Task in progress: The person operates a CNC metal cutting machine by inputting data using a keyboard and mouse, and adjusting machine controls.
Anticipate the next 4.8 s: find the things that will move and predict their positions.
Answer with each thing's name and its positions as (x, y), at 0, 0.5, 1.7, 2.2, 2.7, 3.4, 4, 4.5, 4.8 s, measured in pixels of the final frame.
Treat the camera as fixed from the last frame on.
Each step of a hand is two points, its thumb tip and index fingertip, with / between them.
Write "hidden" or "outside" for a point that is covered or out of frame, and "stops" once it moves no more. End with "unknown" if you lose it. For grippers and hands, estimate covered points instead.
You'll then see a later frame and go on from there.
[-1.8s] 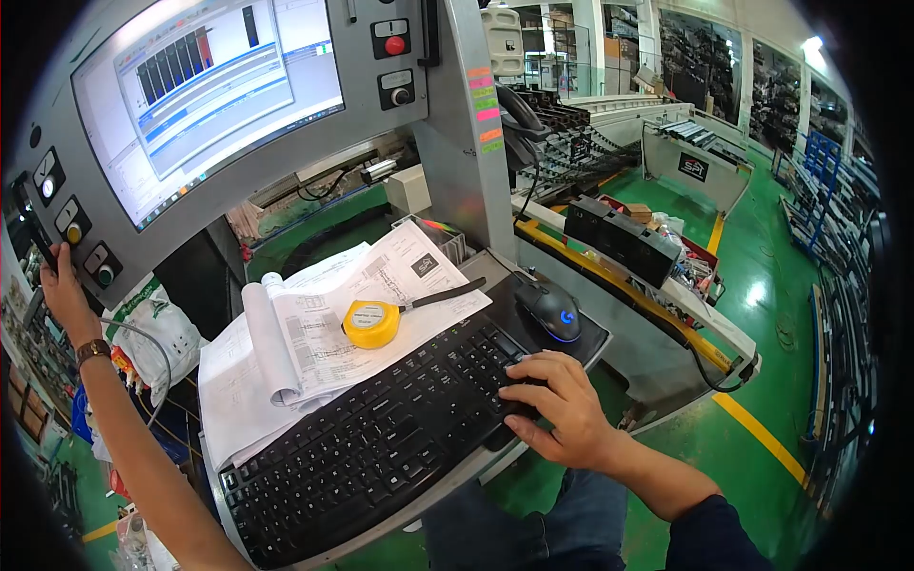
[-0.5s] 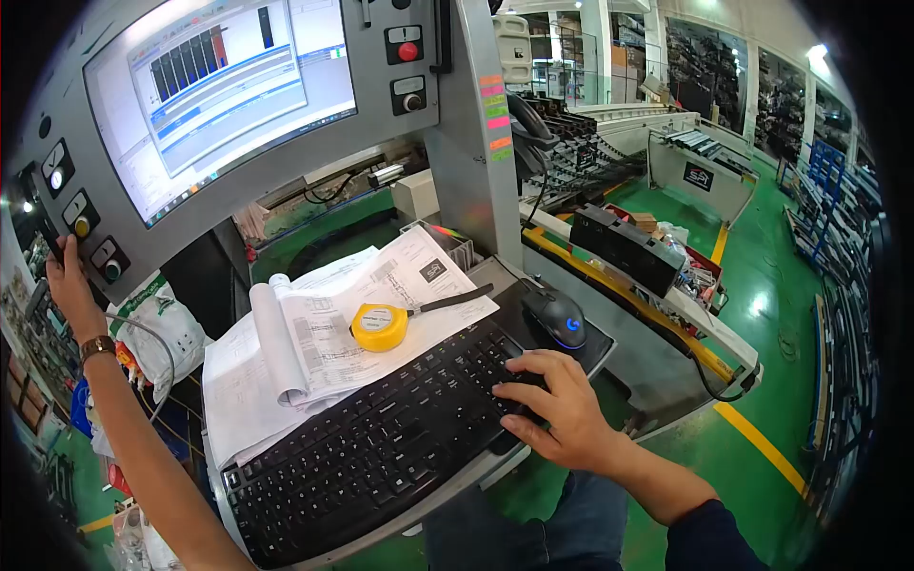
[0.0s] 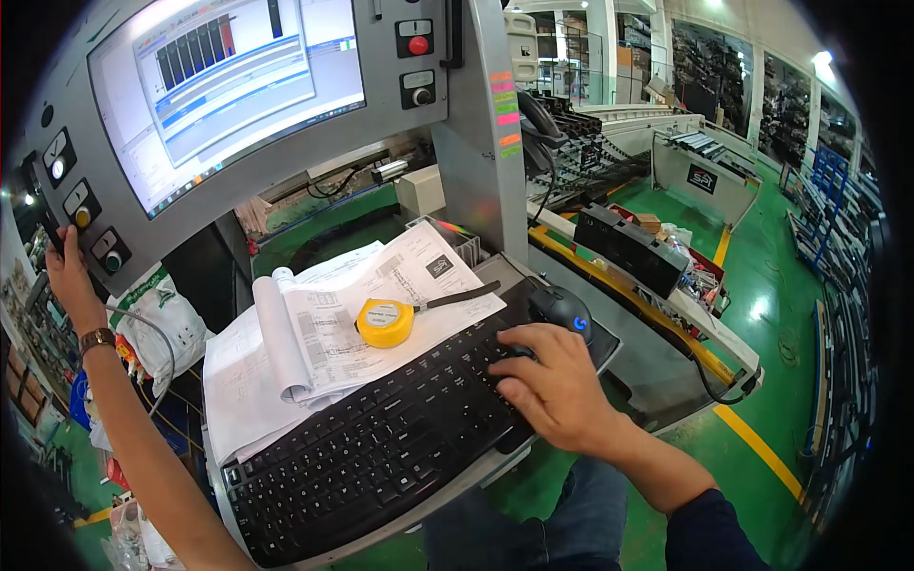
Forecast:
right hand: (504, 390)/(503, 371) (524, 416)/(522, 402) (486, 456)/(485, 438) (538, 405)/(542, 384) (516, 410)/(517, 383) (512, 407)/(515, 380) (511, 410)/(504, 391) (499, 389)/(503, 363) (506, 386)/(506, 366)

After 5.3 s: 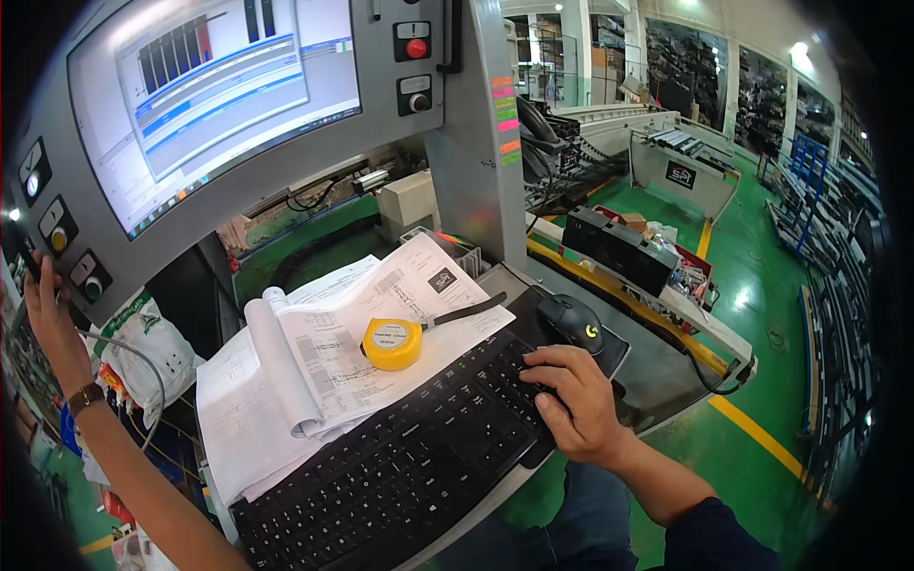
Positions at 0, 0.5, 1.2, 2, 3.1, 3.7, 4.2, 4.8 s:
left hand: (56, 281)/(46, 250) (53, 283)/(48, 252) (46, 260)/(43, 249) stops
right hand: (541, 397)/(532, 375) (541, 399)/(536, 377) (531, 433)/(528, 425) (479, 468)/(468, 457) (505, 478)/(499, 461) (505, 482)/(505, 464) (505, 480)/(506, 464) (513, 476)/(510, 462)

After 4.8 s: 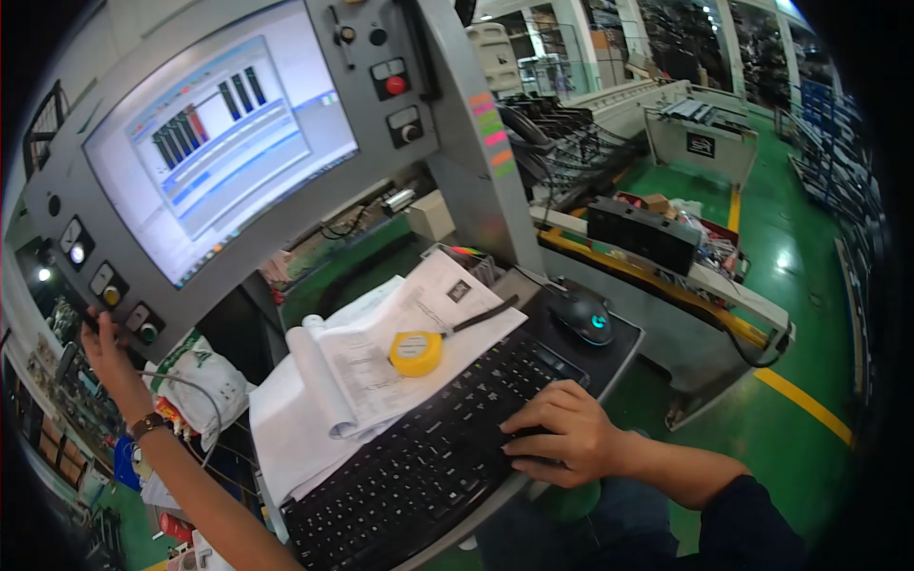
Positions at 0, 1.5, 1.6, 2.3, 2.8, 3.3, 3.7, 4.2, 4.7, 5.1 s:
right hand: (522, 463)/(516, 449) (542, 397)/(535, 379) (547, 394)/(540, 375) (550, 396)/(539, 385) (563, 386)/(555, 378) (559, 406)/(551, 404) (558, 398)/(548, 394) (501, 437)/(486, 417) (453, 479)/(436, 439) (450, 479)/(434, 439)

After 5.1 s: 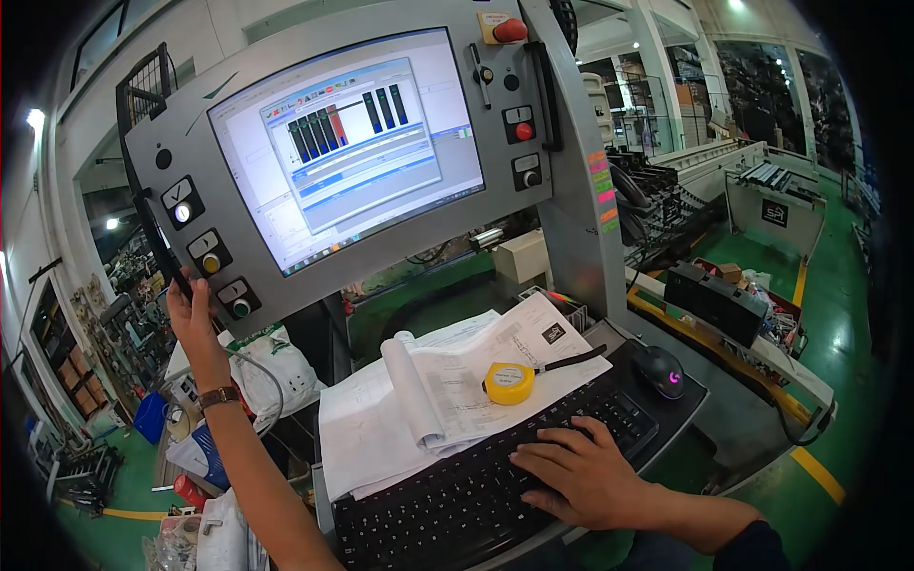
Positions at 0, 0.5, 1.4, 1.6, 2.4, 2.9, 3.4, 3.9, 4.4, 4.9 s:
right hand: (526, 499)/(520, 460) (525, 500)/(521, 460) (527, 499)/(521, 459) (575, 479)/(568, 451) (627, 443)/(623, 437) (559, 486)/(559, 472) (571, 491)/(577, 475) (579, 499)/(587, 485) stops

